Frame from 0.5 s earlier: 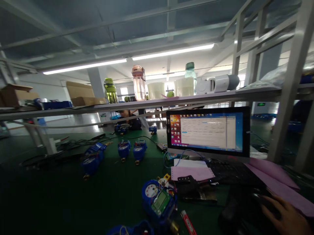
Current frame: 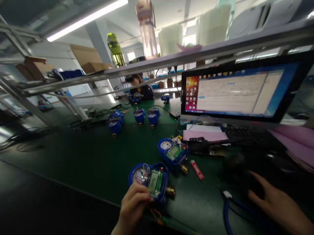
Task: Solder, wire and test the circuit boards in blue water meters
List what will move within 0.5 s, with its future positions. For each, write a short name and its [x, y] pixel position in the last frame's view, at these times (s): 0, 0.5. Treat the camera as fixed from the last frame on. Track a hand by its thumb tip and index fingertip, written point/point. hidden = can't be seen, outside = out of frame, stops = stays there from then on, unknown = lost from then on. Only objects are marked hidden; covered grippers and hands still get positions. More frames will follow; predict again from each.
black handheld barcode scanner: [243, 175] [200, 198]
right hand: [249, 192]/[247, 176] [212, 222]/[207, 220]

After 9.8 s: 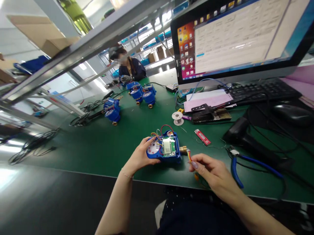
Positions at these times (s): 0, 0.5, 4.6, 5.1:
test cable with coloured clips: [195, 171] [172, 168] hidden hidden
left hand: [159, 162]/[155, 138] [166, 170]/[172, 169] unknown
right hand: [192, 162]/[190, 168] [175, 179]/[170, 181] [285, 115]/[282, 108] [284, 115]/[281, 109]

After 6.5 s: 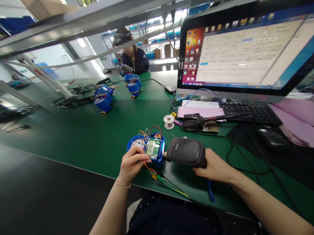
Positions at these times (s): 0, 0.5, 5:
black handheld barcode scanner: [187, 153] [192, 155] [202, 146]
right hand: [194, 167]/[194, 166] [199, 171]/[198, 169] [263, 139]/[264, 132]

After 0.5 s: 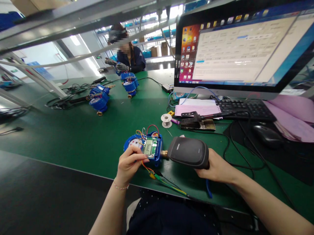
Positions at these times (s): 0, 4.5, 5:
black handheld barcode scanner: [189, 153] [200, 144] [200, 144]
right hand: [197, 168]/[195, 167] [259, 135]/[260, 128] [258, 135]/[260, 128]

